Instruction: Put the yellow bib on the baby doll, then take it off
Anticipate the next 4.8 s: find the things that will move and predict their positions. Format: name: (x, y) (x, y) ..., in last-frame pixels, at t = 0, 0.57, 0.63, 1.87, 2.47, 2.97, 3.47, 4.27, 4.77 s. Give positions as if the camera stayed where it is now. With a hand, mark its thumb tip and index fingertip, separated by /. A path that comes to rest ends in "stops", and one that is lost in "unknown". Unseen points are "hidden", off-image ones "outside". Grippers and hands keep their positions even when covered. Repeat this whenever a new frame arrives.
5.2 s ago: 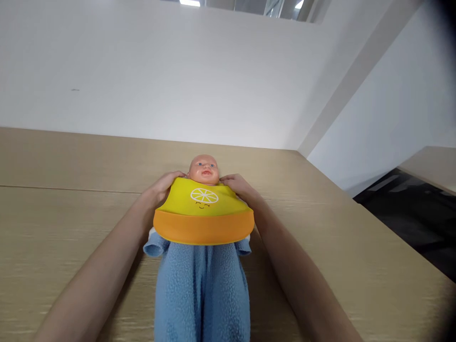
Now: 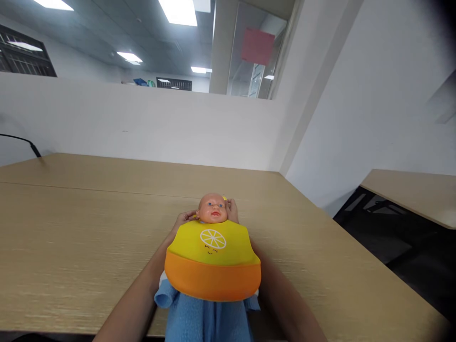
yellow bib with orange pocket: (213, 258) (212, 254) (212, 253) (235, 247) (292, 210) (274, 222) (282, 237) (278, 237) (284, 237)
baby doll in blue overalls: (212, 302) (212, 302) (212, 302) (212, 302) (212, 302) (212, 302) (212, 302) (212, 302) (212, 281)
left hand: (202, 221)/(202, 213) (193, 214)/(188, 203) (191, 211)/(186, 202) (159, 257)/(164, 251) (165, 288)/(171, 272) stops

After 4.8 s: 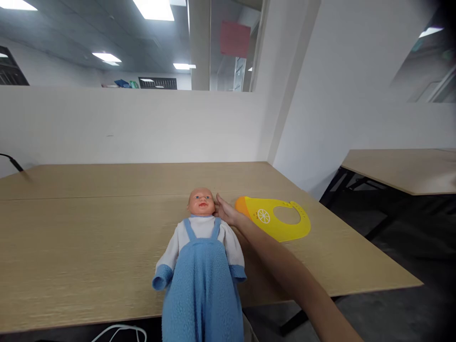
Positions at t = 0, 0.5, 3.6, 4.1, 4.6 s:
baby doll in blue overalls: (202, 260) (202, 247) (200, 224) stops
right hand: (216, 194)/(206, 200) (213, 185)/(198, 190) unknown

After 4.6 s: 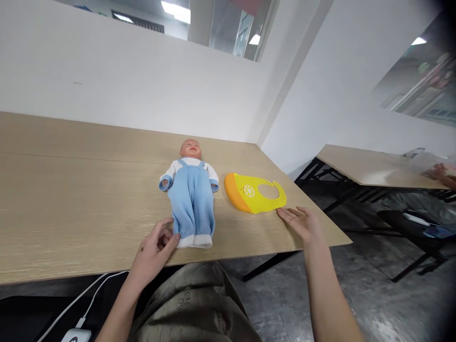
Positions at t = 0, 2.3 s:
yellow bib with orange pocket: (253, 193) (193, 170)
left hand: (179, 234)/(175, 223) (181, 150)/(180, 153)

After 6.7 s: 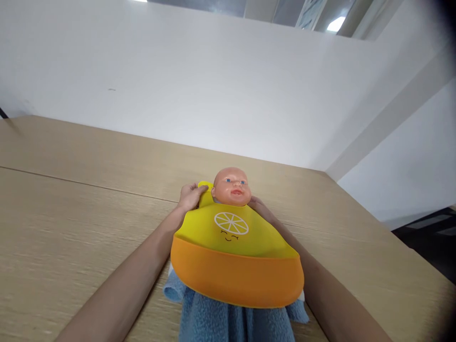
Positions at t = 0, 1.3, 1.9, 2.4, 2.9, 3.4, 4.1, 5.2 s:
yellow bib with orange pocket: (235, 249) (235, 248) (235, 248) (235, 249) (235, 249) (235, 249) (235, 249) (225, 248)
baby doll in blue overalls: (235, 290) (235, 291) (235, 292) (235, 292) (235, 293) (236, 293) (235, 293) (225, 298)
left hand: (210, 186)/(204, 190) (212, 186)/(207, 190) (211, 188)/(212, 191) (212, 189)/(213, 194) (211, 192)/(211, 196) (209, 200)/(207, 197) (210, 194)/(209, 195) (207, 211)/(211, 203)

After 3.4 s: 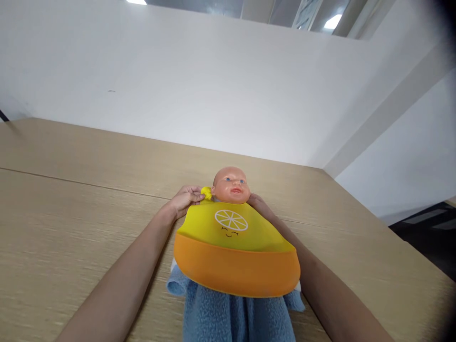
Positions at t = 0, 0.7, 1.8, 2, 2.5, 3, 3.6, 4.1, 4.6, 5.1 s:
yellow bib with orange pocket: (235, 244) (234, 245) (225, 243) (224, 243) (223, 235) (225, 229) (229, 232) (232, 236) stops
baby doll in blue overalls: (236, 286) (235, 286) (226, 291) stops
left hand: (208, 198)/(207, 195) (210, 192)/(209, 193) (207, 209)/(211, 201) (206, 206)/(210, 200) (202, 217)/(204, 210) (198, 223)/(198, 205) (184, 244)/(183, 220) (187, 246)/(187, 226) (182, 241)/(184, 220) (182, 248)/(186, 228)
right hand: (241, 200)/(234, 197) (241, 201)/(234, 199) (255, 216)/(245, 209) (255, 217)/(246, 215) (256, 217)/(249, 213) (261, 217)/(257, 205) (282, 249)/(281, 222) unknown

